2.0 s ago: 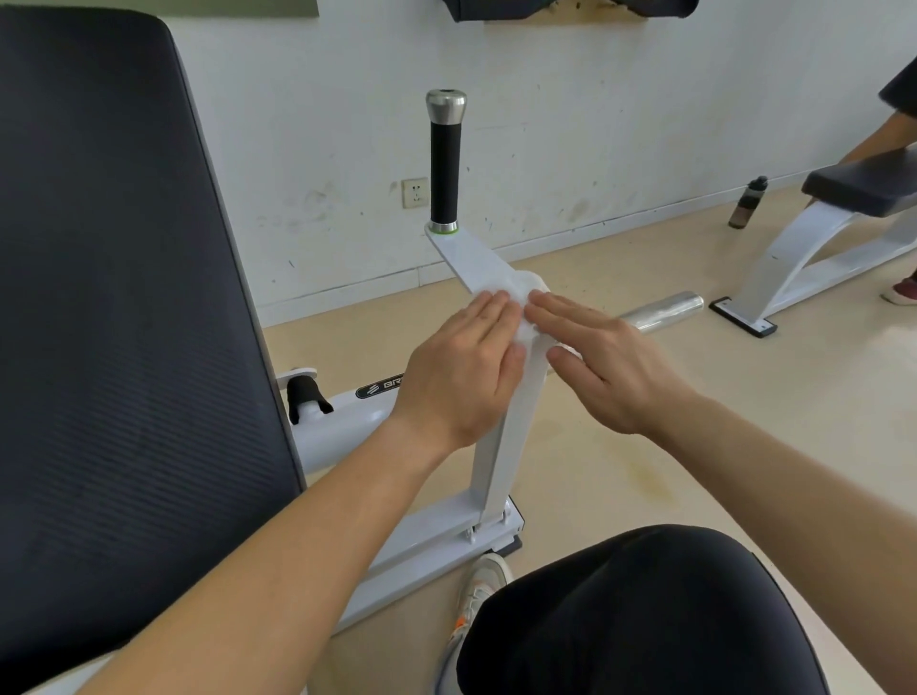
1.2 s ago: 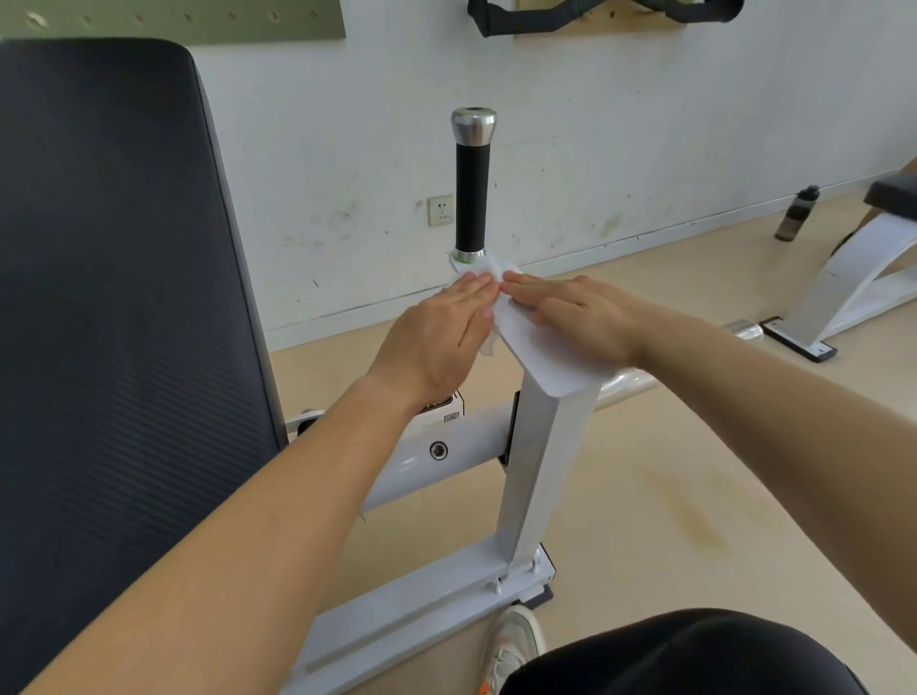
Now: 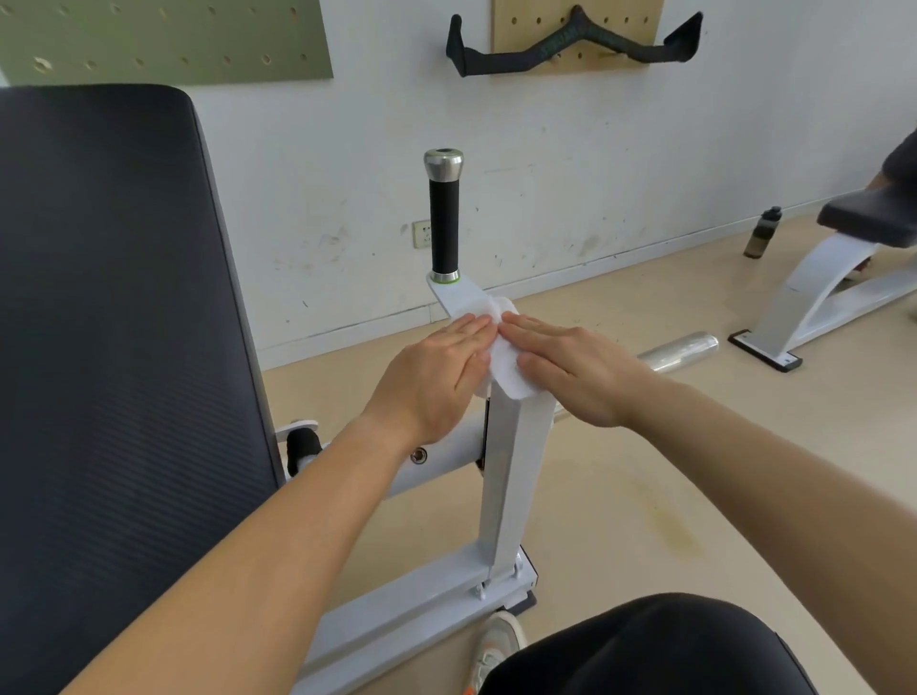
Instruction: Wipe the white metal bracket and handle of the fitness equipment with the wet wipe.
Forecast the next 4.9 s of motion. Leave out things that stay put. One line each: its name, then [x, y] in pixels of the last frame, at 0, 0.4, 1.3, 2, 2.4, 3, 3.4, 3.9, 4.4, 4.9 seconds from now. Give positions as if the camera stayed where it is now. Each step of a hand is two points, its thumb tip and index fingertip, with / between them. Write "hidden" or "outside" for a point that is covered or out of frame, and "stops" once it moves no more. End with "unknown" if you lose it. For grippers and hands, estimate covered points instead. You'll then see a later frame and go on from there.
white wet wipe: [494, 318] [482, 311] [474, 255] [446, 209] [448, 217] [435, 235] [436, 196] [432, 211] [441, 248] [455, 231]
left hand: [480, 350]/[490, 326] [471, 338]/[480, 310] [448, 242]/[448, 238] [434, 209]/[448, 223] [431, 221]/[429, 225] [436, 217]/[428, 226] [438, 191]/[433, 205] [436, 198]/[433, 214] [446, 244]/[442, 257] [448, 236]/[452, 227]
right hand: [526, 354]/[500, 323] [514, 345]/[492, 313] [507, 223]/[477, 230] [461, 203]/[445, 220] [467, 222]/[472, 224] [438, 228]/[446, 234] [483, 227]/[474, 224] [476, 228]/[466, 228] [478, 231]/[466, 228] [453, 229]/[458, 222]

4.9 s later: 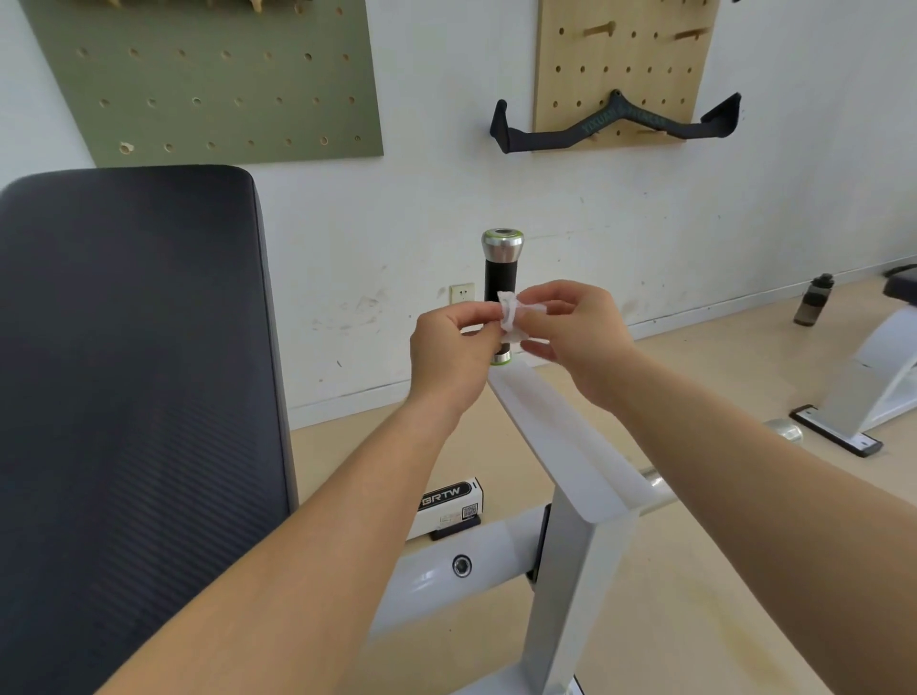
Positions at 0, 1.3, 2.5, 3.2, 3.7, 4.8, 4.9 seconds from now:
white wet wipe: [513, 314] [510, 322] [477, 277] [483, 334] [524, 264] [616, 569] [613, 581]
left hand: [505, 318]/[509, 310] [445, 335]/[451, 325] [475, 286]/[485, 298] [479, 340]/[492, 344] [470, 294]/[472, 291] [575, 552]/[582, 572] [548, 564]/[557, 588]
right hand: [511, 312]/[517, 305] [521, 320]/[517, 326] [514, 317]/[513, 318] [528, 315]/[520, 313] [533, 258]/[525, 259] [667, 591]/[667, 589] [682, 597]/[685, 608]

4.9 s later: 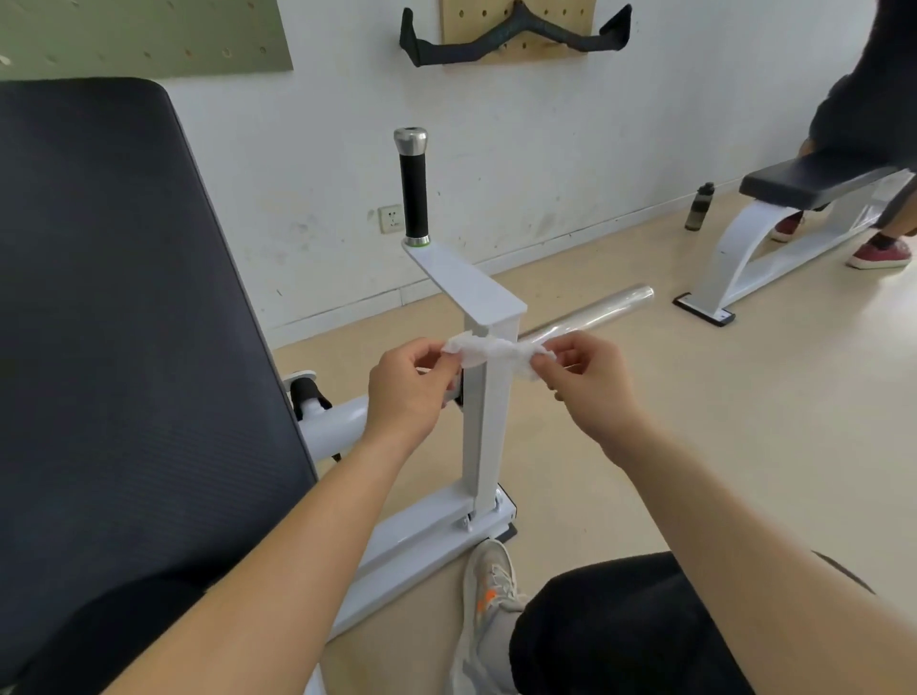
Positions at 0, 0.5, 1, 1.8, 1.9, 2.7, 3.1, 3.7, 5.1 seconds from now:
white wet wipe: [496, 353] [487, 358] [489, 340] [501, 333] [497, 341] [497, 389] [496, 370] [490, 386] [489, 402]
left hand: [455, 348]/[462, 360] [434, 359]/[428, 359] [447, 332]/[449, 320] [490, 322]/[468, 300] [493, 338]/[460, 318] [490, 374]/[449, 348] [488, 361]/[449, 340] [482, 383]/[435, 368] [476, 396]/[471, 393]
right hand: [536, 355]/[538, 362] [530, 349]/[538, 347] [530, 319]/[522, 309] [512, 328]/[496, 336] [510, 340]/[494, 344] [507, 389]/[496, 408] [509, 362]/[492, 369] [502, 384]/[499, 397] [505, 384]/[491, 397]

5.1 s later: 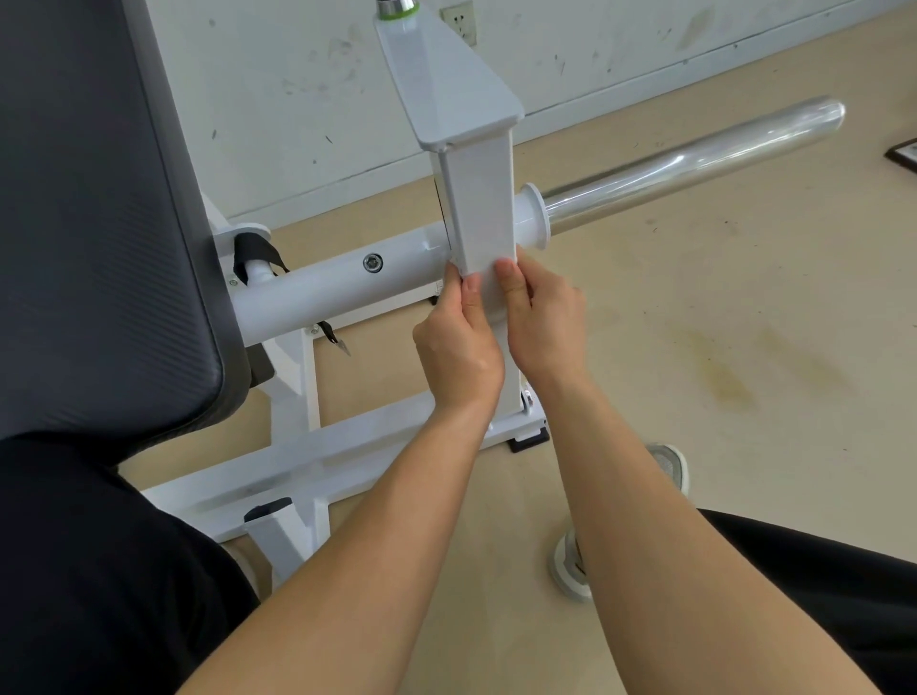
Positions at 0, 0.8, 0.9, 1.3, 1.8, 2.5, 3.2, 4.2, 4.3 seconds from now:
white wet wipe: [486, 284] [492, 357] [493, 352] [492, 354] [493, 381] [493, 327] [500, 391] [385, 418] [383, 404]
left hand: [461, 273]/[466, 268] [485, 348]/[480, 342] [481, 340]/[477, 336] [480, 347]/[480, 340] [490, 379]/[487, 374] [475, 316]/[474, 314] [491, 382]/[484, 376] [365, 399]/[366, 409] [363, 392]/[365, 403]
right hand: [511, 259]/[492, 277] [518, 345]/[506, 336] [516, 338]/[502, 337] [515, 339]/[506, 337] [516, 378]/[510, 379] [514, 300]/[501, 298] [515, 377]/[513, 383] [405, 408]/[402, 407] [404, 389]/[399, 388]

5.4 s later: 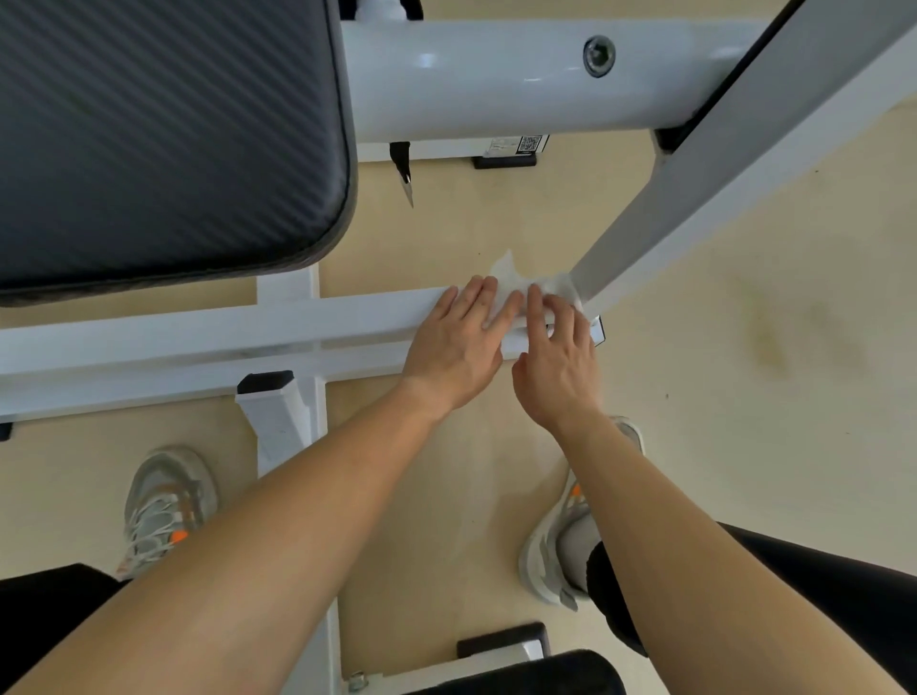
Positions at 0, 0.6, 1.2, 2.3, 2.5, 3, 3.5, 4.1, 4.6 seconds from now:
white wet wipe: [526, 291] [502, 285] [527, 286] [366, 305] [311, 310] [53, 330] [130, 323] [139, 329] outside
left hand: [489, 344]/[502, 297] [468, 351]/[482, 294] [494, 352]/[513, 290] [357, 365]/[346, 308] [306, 374]/[293, 314] [69, 399]/[38, 336] [136, 392]/[108, 329] [145, 397]/[125, 331] outside
right hand: [533, 358]/[538, 298] [514, 364]/[515, 293] [545, 360]/[548, 290] [413, 382]/[392, 308] [347, 392]/[331, 311] [116, 425]/[76, 337] [195, 405]/[162, 326] [190, 420]/[162, 338] outside

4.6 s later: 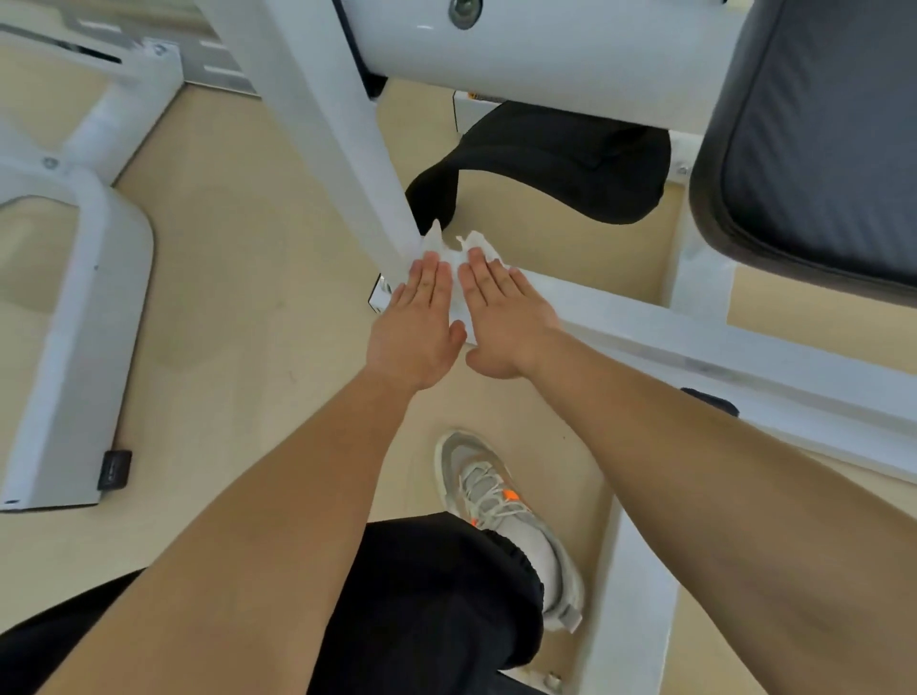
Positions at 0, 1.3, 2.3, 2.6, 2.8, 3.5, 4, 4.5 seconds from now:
white wet wipe: [456, 258] [540, 286] [471, 303] [447, 272] [438, 266] [439, 256] [526, 283] [478, 267]
left hand: [455, 318]/[435, 265] [504, 327]/[516, 320] [451, 296]/[450, 295] [429, 312]/[424, 304] [436, 300]/[431, 289] [447, 294]/[422, 286] [540, 319]/[498, 305] [502, 302]/[465, 291]
right hand: [474, 339]/[467, 260] [570, 362]/[547, 302] [491, 311]/[451, 286] [479, 309]/[443, 266] [481, 308]/[436, 262] [472, 301]/[436, 250] [564, 350]/[530, 282] [509, 335]/[475, 271]

